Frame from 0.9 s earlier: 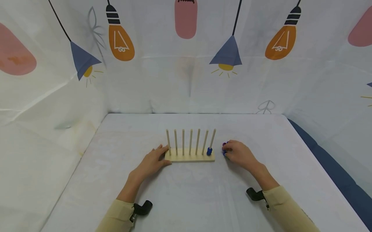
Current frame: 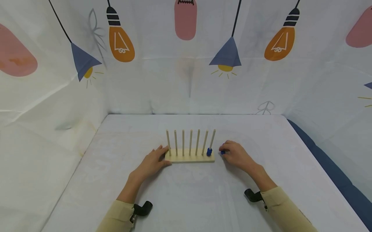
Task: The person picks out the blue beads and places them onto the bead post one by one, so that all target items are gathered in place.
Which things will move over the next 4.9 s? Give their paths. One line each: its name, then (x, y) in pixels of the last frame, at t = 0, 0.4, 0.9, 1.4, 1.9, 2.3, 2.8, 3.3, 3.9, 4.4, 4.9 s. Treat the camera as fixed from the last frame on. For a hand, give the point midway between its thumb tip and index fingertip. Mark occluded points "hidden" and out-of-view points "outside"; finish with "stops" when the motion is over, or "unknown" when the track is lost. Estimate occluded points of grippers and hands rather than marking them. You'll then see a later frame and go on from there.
blue bead: (223, 152) (221, 149) (218, 144) (216, 140) (217, 136) (218, 133) (218, 130) (214, 130) (214, 132) (213, 136) (212, 140)
right hand: (222, 155) (220, 152) (217, 147) (216, 142) (217, 138) (217, 135) (219, 132) (214, 132) (213, 133) (213, 137) (212, 141)

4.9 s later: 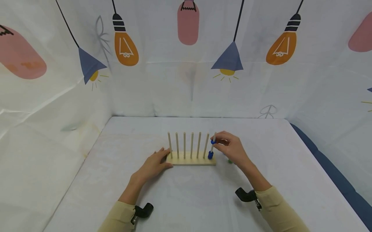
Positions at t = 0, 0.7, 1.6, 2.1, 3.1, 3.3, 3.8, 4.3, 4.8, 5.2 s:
blue bead: (213, 142) (212, 148) (211, 151) stops
blue bead: (225, 153) (225, 153) (225, 153) (225, 153) (224, 152) (225, 153) (224, 155) (222, 154) (220, 150) (220, 145)
right hand: (213, 143) (212, 150) (212, 153) (216, 153) (226, 154) (227, 155) (225, 157) (223, 157) (221, 151) (221, 147)

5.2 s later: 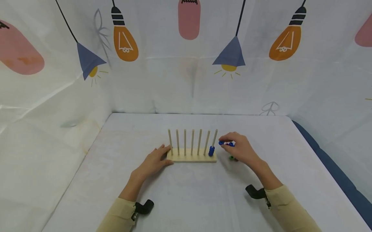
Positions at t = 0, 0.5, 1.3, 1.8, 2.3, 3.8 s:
blue bead: (221, 142) (220, 136) (221, 130) (217, 128) (216, 132) (213, 144)
right hand: (222, 144) (221, 138) (222, 130) (218, 129) (216, 132) (213, 146)

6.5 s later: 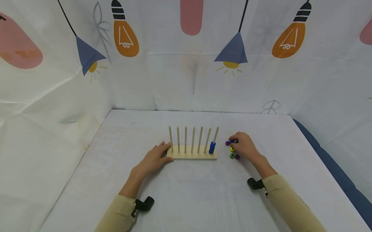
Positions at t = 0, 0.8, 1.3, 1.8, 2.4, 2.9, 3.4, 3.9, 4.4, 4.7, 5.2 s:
blue bead: (231, 142) (228, 136) (225, 133) (222, 130) (222, 126) (220, 126) (217, 129) (216, 131) (215, 135) (215, 137) (214, 141)
right hand: (232, 144) (228, 138) (225, 134) (222, 131) (221, 128) (219, 128) (217, 130) (216, 132) (215, 138) (215, 141) (213, 143)

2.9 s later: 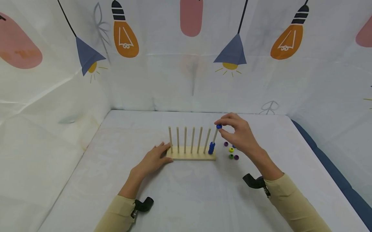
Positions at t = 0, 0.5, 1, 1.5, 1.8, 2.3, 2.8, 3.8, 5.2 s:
blue bead: (219, 126) (217, 129) (216, 131) (215, 136) (214, 138) (213, 141) stops
right hand: (219, 128) (216, 130) (216, 133) (214, 138) (215, 141) (213, 143) (213, 144) (231, 142) (235, 147)

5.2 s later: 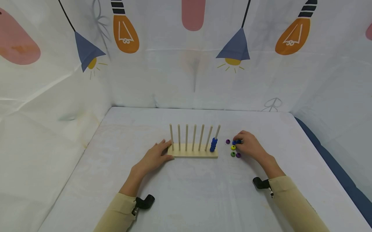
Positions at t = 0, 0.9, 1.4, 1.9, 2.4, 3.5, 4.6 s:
blue bead: (235, 142) (227, 136) (224, 132) (223, 128) (222, 124) (219, 129) (216, 137)
right hand: (237, 145) (230, 137) (226, 134) (224, 130) (224, 126) (219, 131) (217, 140)

